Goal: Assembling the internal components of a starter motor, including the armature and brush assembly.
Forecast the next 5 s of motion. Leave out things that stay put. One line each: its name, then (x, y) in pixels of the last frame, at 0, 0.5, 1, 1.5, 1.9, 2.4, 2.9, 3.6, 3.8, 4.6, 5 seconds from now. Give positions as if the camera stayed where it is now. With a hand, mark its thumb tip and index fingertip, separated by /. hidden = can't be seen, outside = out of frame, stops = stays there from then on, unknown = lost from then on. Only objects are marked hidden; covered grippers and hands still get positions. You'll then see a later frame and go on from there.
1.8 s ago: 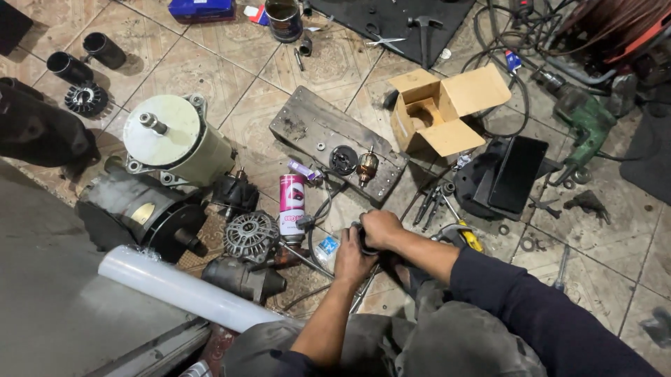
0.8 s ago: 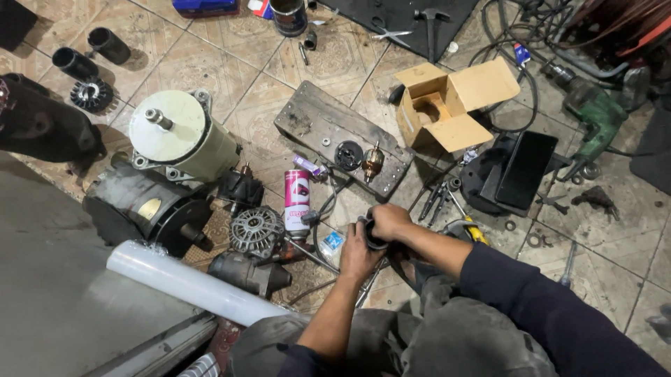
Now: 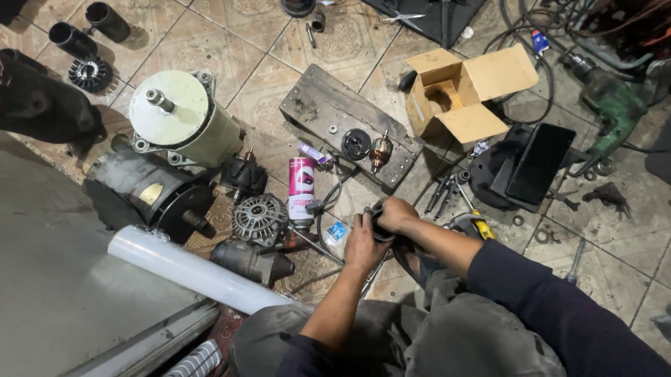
left hand: (392, 241)/(372, 216) (387, 240)/(368, 215) (391, 241)/(368, 218) (391, 242)/(372, 220) (389, 243)/(368, 220) (380, 244)/(369, 218) (386, 245)/(380, 222) (387, 248)/(385, 224) (388, 247)/(383, 223) (395, 242)/(376, 218) (389, 247)/(375, 220)
right hand: (382, 220)/(378, 214) (379, 218)/(378, 217) (382, 221)/(380, 217) (385, 222)/(383, 218) (376, 217)/(384, 202) (386, 232)/(389, 228) (392, 241)/(393, 239) (387, 234)/(393, 232) (387, 231)/(393, 229) (394, 218)/(395, 212) (387, 229)/(387, 229)

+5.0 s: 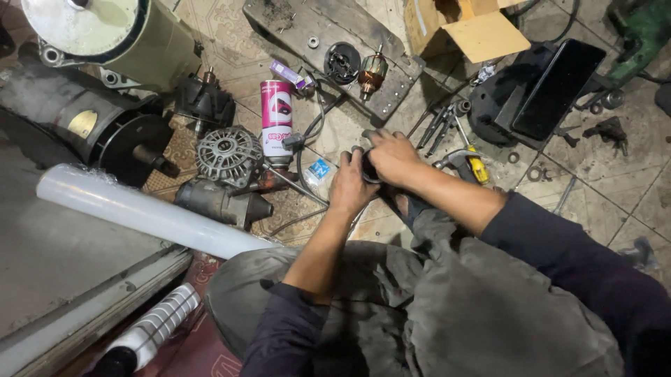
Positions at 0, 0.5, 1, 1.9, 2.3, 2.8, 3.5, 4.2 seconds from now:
left hand: (377, 187)/(362, 157) (379, 183)/(363, 159) (377, 186)/(363, 158) (374, 200)/(376, 175) (373, 192)/(372, 173) (379, 163)/(373, 155) (359, 164)/(359, 154) (376, 189)/(366, 156)
right hand: (374, 167)/(374, 167) (370, 163)/(374, 162) (375, 161)/(377, 160) (408, 155)/(406, 145) (389, 163)/(386, 151) (391, 162)/(387, 153) (397, 176)/(384, 165) (391, 192)/(380, 180)

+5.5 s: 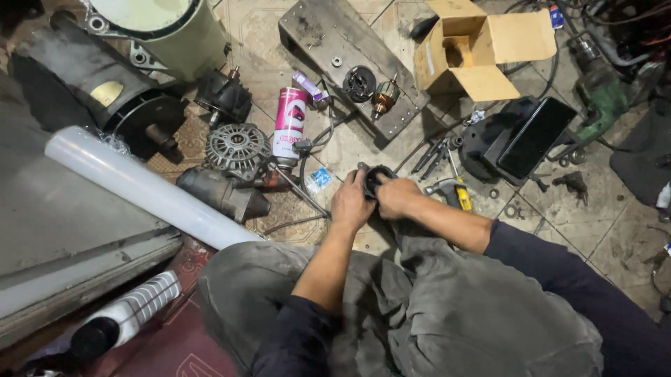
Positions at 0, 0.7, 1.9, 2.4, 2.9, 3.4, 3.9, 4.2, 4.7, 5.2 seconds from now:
left hand: (371, 201)/(366, 173) (371, 205)/(365, 176) (371, 203)/(365, 176) (372, 204)/(366, 175) (371, 199)/(366, 174) (372, 196)/(365, 174) (366, 196)/(363, 172) (366, 199)/(364, 172) (369, 195)/(363, 196) (358, 192)/(352, 194)
right hand: (383, 208)/(384, 200) (386, 206)/(383, 197) (384, 206)/(384, 201) (381, 205)/(385, 201) (383, 208)/(383, 200) (380, 203)/(383, 198) (377, 201)/(378, 191) (376, 203)/(379, 193) (376, 198)/(379, 196) (372, 188)/(373, 185)

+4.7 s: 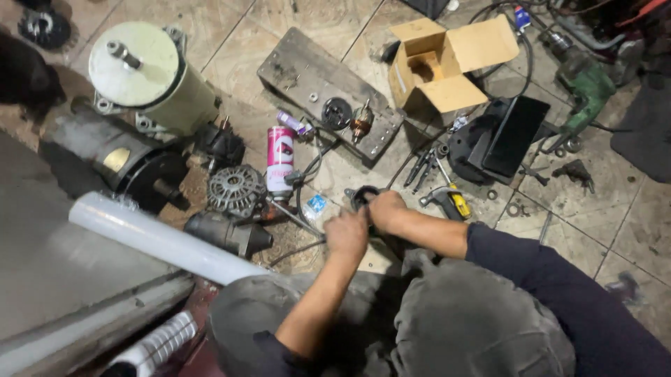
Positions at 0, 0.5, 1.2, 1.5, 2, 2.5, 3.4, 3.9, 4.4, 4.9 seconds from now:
steel T-handle socket wrench: (301, 223) (301, 223) (301, 223) (301, 223) (301, 223) (301, 223) (301, 223) (301, 223) (303, 223) (312, 248)
left hand: (364, 214)/(359, 215) (356, 212)/(352, 214) (350, 208)/(346, 213) (350, 205)/(346, 213) (355, 209)/(351, 213) (355, 210)/(353, 216) (357, 206)/(355, 214) (355, 211)/(350, 211) (334, 237)/(329, 234) (317, 254)/(316, 252)
right hand: (373, 215)/(377, 213) (368, 206)/(370, 203) (371, 210)/(370, 207) (368, 207)/(368, 204) (375, 206)/(380, 208) (375, 207)/(377, 209) (372, 213)/(379, 218) (405, 203)/(400, 187) (421, 206)/(411, 197) (421, 205)/(410, 199)

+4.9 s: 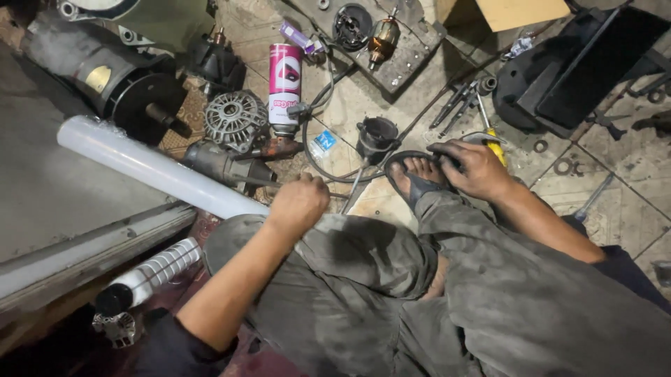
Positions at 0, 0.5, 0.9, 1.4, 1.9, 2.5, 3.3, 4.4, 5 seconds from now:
steel T-handle socket wrench: (315, 192) (274, 197) (281, 206) (340, 167) (464, 113) (430, 153) (440, 159) (308, 174) (313, 165)
left hand: (318, 199)/(318, 197) (303, 195)/(302, 188) (309, 199)/(304, 192) (347, 175)/(345, 172) (412, 151)/(409, 135) (392, 157)/(363, 120) (386, 165)/(342, 118) (371, 139)/(365, 139) (380, 148)/(371, 148)
right hand: (442, 157)/(430, 149) (372, 165)/(382, 121) (383, 161)/(377, 119) (411, 176)/(405, 141) (472, 153)/(465, 158) (457, 177)/(462, 165) (477, 197)/(468, 171) (373, 167)/(376, 111) (387, 164)/(382, 125)

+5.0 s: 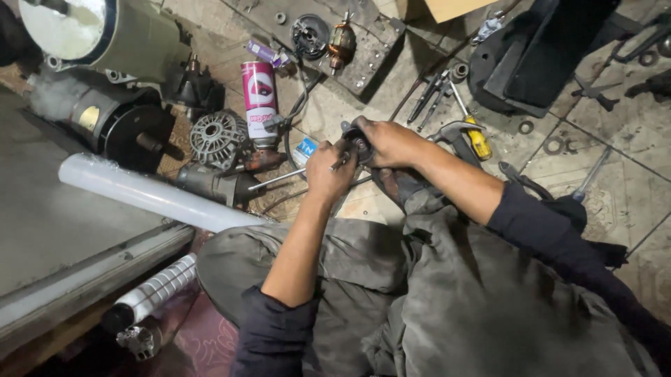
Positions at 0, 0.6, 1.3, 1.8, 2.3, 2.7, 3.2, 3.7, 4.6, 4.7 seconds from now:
steel T-handle socket wrench: (294, 174) (303, 176) (308, 181) (302, 193) (296, 198) stops
claw hammer with black handle: (460, 145) (460, 145) (460, 145) (460, 145) (460, 145) (466, 155) (469, 158) (429, 158) (419, 157) (419, 156)
right hand: (366, 164)/(357, 127) (375, 163)/(364, 123) (372, 168)/(367, 123) (376, 160)/(362, 124) (380, 169)/(391, 121) (448, 181)/(468, 156) (462, 174)/(482, 154) (423, 176)/(430, 165) (393, 176)/(392, 150) (393, 175)/(391, 146)

